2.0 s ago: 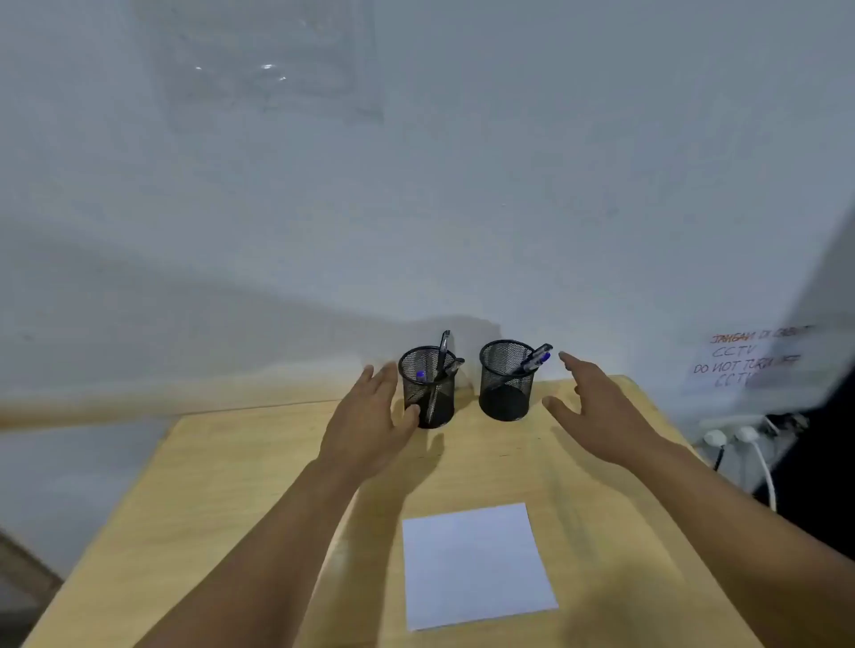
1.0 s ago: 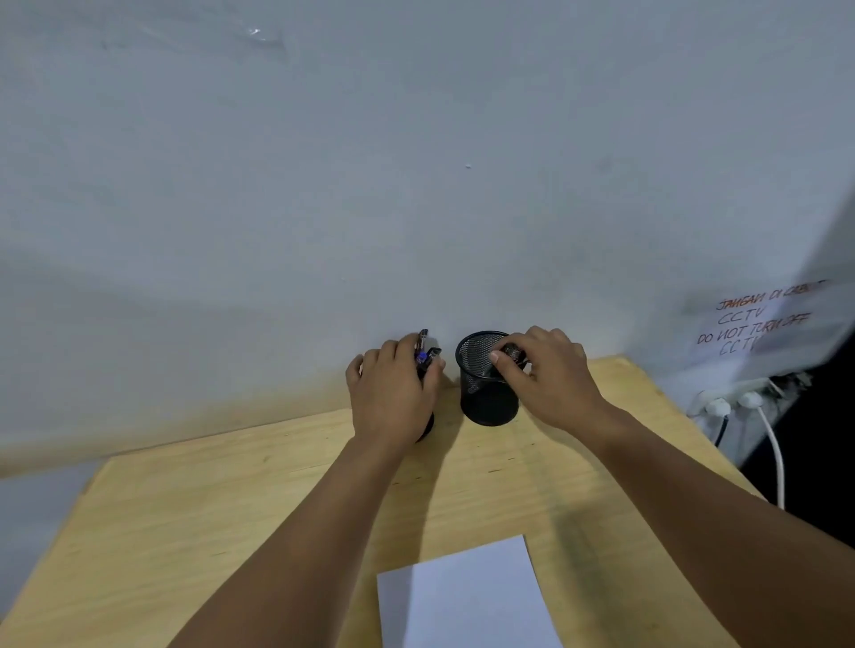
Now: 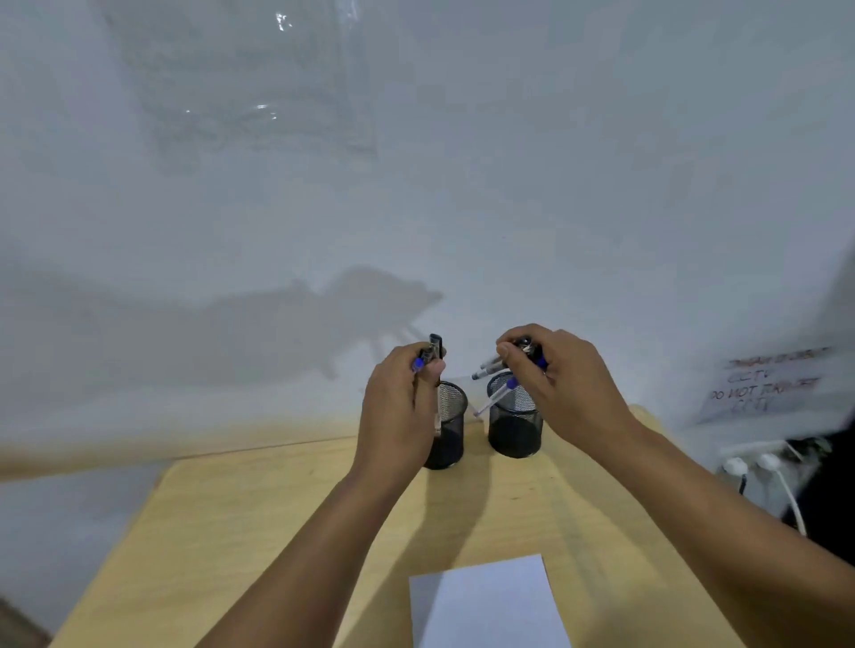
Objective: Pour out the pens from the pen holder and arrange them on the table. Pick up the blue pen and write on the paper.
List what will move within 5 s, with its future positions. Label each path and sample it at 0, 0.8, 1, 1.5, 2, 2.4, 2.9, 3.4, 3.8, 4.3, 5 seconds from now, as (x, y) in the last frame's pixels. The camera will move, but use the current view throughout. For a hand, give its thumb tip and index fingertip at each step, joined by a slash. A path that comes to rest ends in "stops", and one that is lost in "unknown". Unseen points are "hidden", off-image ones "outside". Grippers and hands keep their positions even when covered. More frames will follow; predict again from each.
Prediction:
blue pen: (505, 390) outside outside outside outside outside outside outside outside outside outside
blue pen: (421, 363) outside outside stops
black pen: hidden outside outside outside (356, 617) stops
blue pen cap: hidden hidden hidden hidden hidden hidden hidden hidden (405, 576) (382, 555) (374, 560)
left hand: (431, 357)/(438, 351) (325, 552)/(300, 590) (307, 562)/(299, 542) (297, 610)/(303, 573) (301, 611)/(307, 574) (353, 615)/(360, 565) (424, 604)/(436, 590) (422, 591)/(433, 584) (383, 584)/(395, 593) (364, 588)/(373, 559) outside
right hand: (503, 343)/(496, 351) (312, 545)/(356, 572) (318, 525)/(344, 522) (386, 601)/(379, 618) (399, 647)/(405, 632) outside (447, 624)/(435, 597) (439, 597)/(432, 583) (487, 562)/(470, 530) (491, 594)/(460, 558) (463, 549)/(448, 543)

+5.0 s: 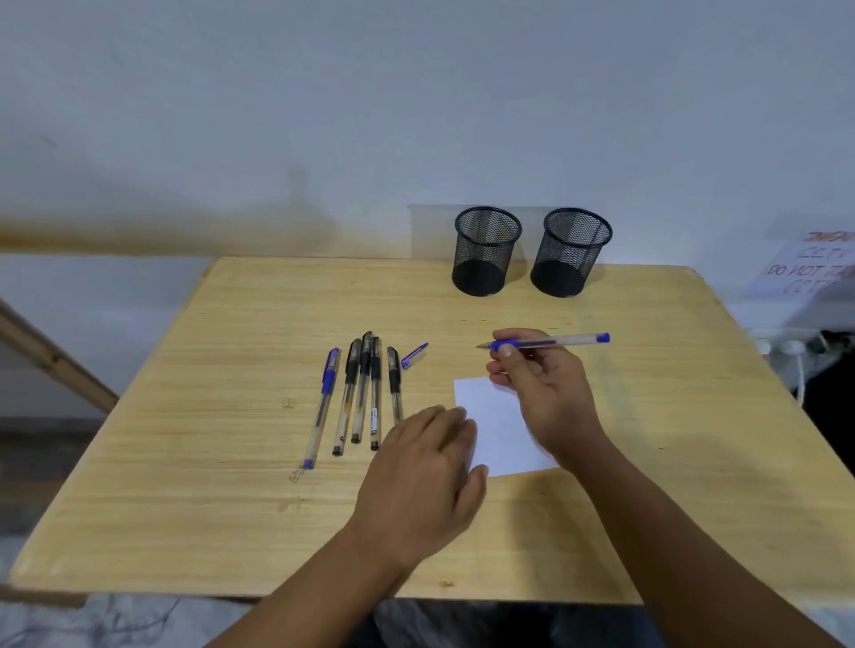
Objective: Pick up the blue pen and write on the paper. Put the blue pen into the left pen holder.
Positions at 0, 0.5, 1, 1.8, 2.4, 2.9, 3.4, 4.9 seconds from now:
blue pen: (546, 342) (512, 338) (507, 341) (496, 348) (500, 349) (504, 350) (543, 337) (569, 361)
blue pen cap: (414, 355) (414, 355) (414, 355) (414, 355) (414, 355) (414, 355) (414, 355) (468, 369)
left hand: (479, 466)/(468, 431) (478, 464)/(465, 423) (479, 466)/(465, 428) (480, 463)/(464, 427) (481, 462)/(465, 426) (481, 463)/(465, 427) (483, 461)/(465, 422) (447, 375)/(456, 360)
right hand: (506, 347)/(494, 340) (475, 366)/(475, 358) (477, 369)/(483, 362) (465, 370)/(477, 370) (468, 370)/(478, 369) (469, 369)/(480, 367) (501, 340)/(505, 345) (510, 371)/(516, 361)

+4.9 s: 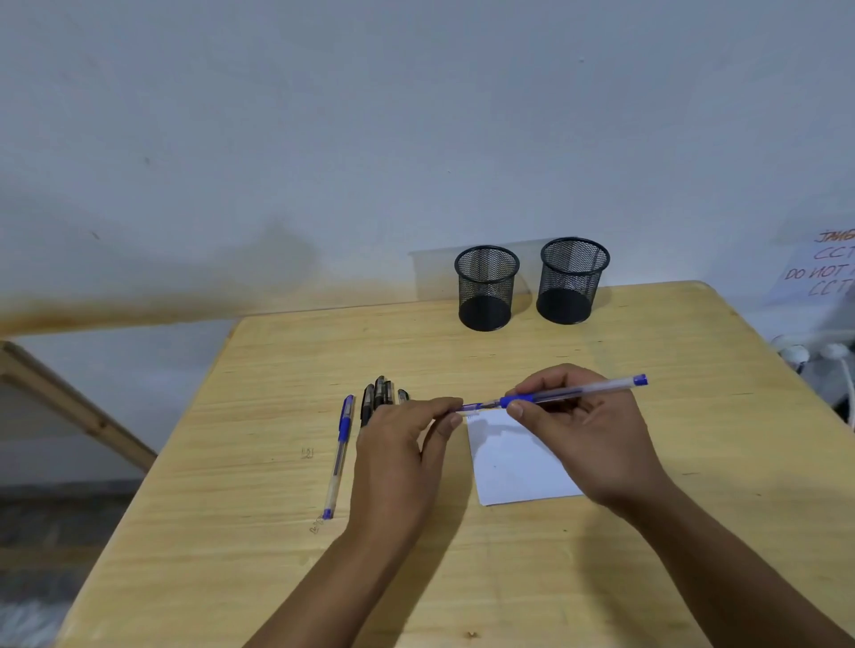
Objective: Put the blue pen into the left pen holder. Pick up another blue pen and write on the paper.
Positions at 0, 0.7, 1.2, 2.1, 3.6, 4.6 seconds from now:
blue pen: (561, 393) (567, 411) (561, 351) (495, 274) stops
blue pen: (339, 456) (339, 456) (339, 456) (339, 456) (346, 456) (488, 383)
blue pen cap: (473, 406) (485, 418) (506, 404) hidden hidden hidden
left hand: (453, 415)/(460, 399) (464, 419)/(475, 404) (496, 418)/(505, 400) (501, 309)/(474, 295) (347, 393)/(356, 394) (437, 370)/(427, 366)
right hand: (511, 406)/(516, 395) (508, 424)/(514, 414) (523, 395)/(521, 380) (505, 263)/(509, 263) (302, 527)/(332, 452) (524, 377)/(512, 369)

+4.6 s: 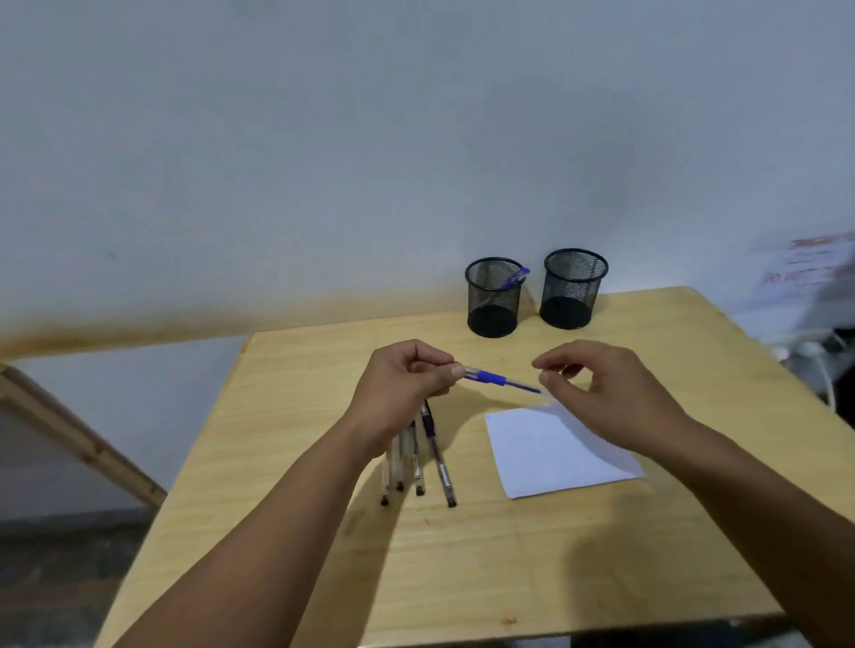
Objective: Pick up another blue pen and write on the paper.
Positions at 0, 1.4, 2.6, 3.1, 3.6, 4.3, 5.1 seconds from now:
blue pen: (508, 382) (572, 436) (506, 453) (507, 460) (512, 469) (582, 378) (551, 383)
left hand: (460, 371)/(451, 368) (454, 378)/(454, 380) (497, 460)/(489, 444) (496, 462)/(487, 437) (495, 460)/(489, 452) (494, 465)/(487, 447) (496, 468)/(489, 451)
right hand: (543, 374)/(531, 367) (554, 408)/(544, 391) (524, 419)/(494, 415) (492, 410)/(469, 415) (512, 426)/(494, 421) (539, 397)/(535, 390) (503, 401)/(508, 397)

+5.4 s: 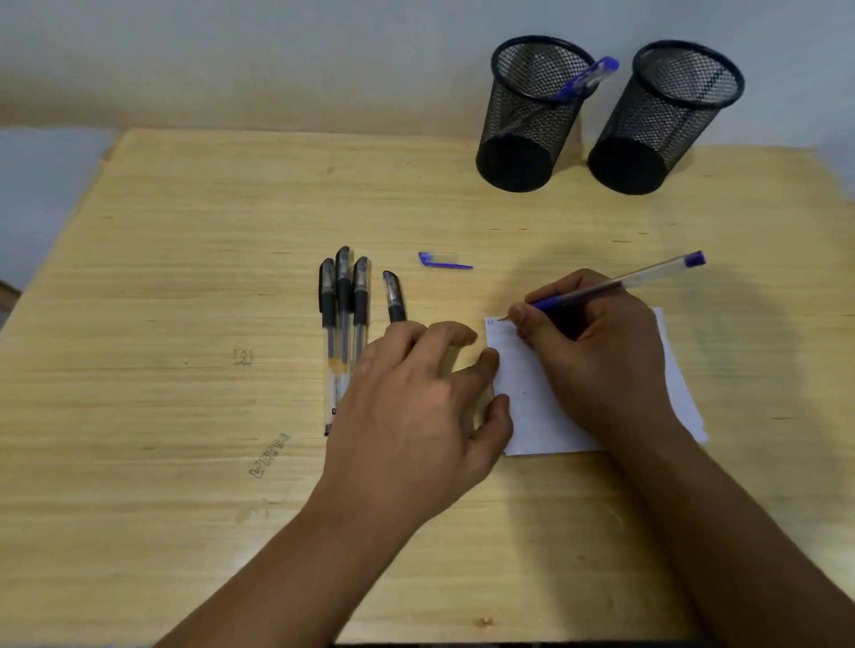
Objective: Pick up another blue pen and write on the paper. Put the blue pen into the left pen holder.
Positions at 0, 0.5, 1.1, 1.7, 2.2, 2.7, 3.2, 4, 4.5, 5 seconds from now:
blue pen: (605, 286) (598, 288) (601, 286) (603, 285) (605, 284) (654, 277) (686, 289) (784, 284) (711, 304) (700, 321)
blue pen cap: (444, 261) (444, 261) (444, 261) (444, 261) (444, 261) (444, 261) (444, 261) (511, 275) (568, 311) (590, 342)
left hand: (493, 396)/(482, 365) (494, 395)/(483, 365) (493, 397)/(483, 366) (493, 394)/(483, 365) (493, 396)/(483, 364) (493, 396)/(481, 368) (492, 342)/(482, 333) (493, 265)/(500, 249) (546, 312)/(555, 289) (575, 342)/(586, 334)
right hand: (515, 304)/(525, 303) (507, 309)/(521, 308) (509, 307)/(524, 307) (511, 305)/(527, 306) (513, 307)/(530, 308) (562, 283)/(567, 278) (599, 300)/(621, 285) (688, 283)/(699, 272) (636, 313)/(651, 303) (628, 331)/(634, 322)

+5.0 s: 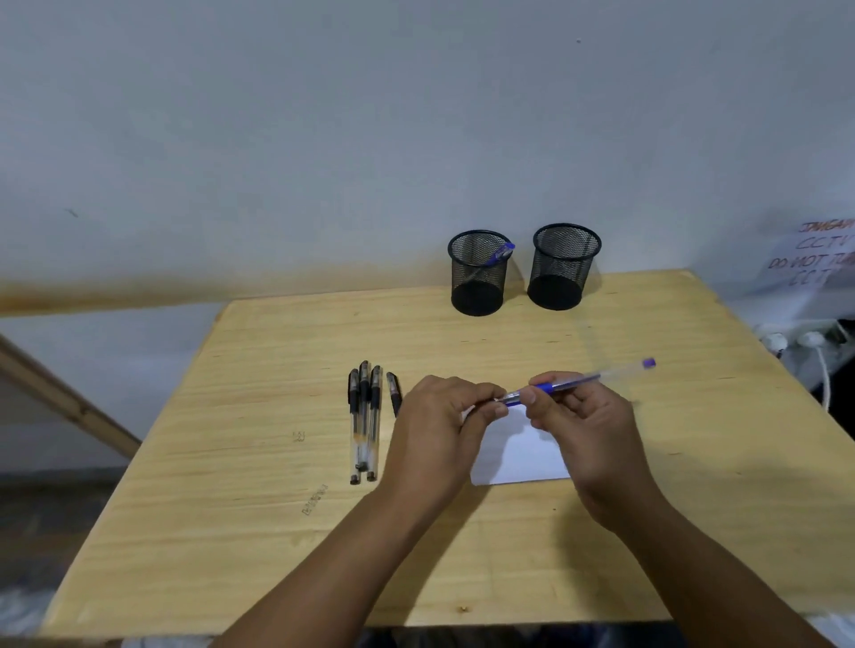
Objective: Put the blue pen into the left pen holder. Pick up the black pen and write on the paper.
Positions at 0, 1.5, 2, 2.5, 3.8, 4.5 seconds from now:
blue pen: (574, 382) (490, 254) stops
black pen: (395, 395) (395, 395) (395, 395) (381, 433) (525, 382) (546, 388)
black pen cap: hidden hidden hidden hidden (482, 375) (412, 367)
left hand: (497, 399)/(505, 395) (484, 295)/(455, 268) (408, 340)/(410, 332) (395, 367)/(398, 372) (477, 374)/(483, 365) (415, 365)/(415, 355)
right hand: (526, 390)/(528, 384) (485, 234)/(488, 234) (463, 299)/(457, 295) (390, 484)/(386, 419) (498, 374)/(484, 373) (545, 374)/(528, 352)

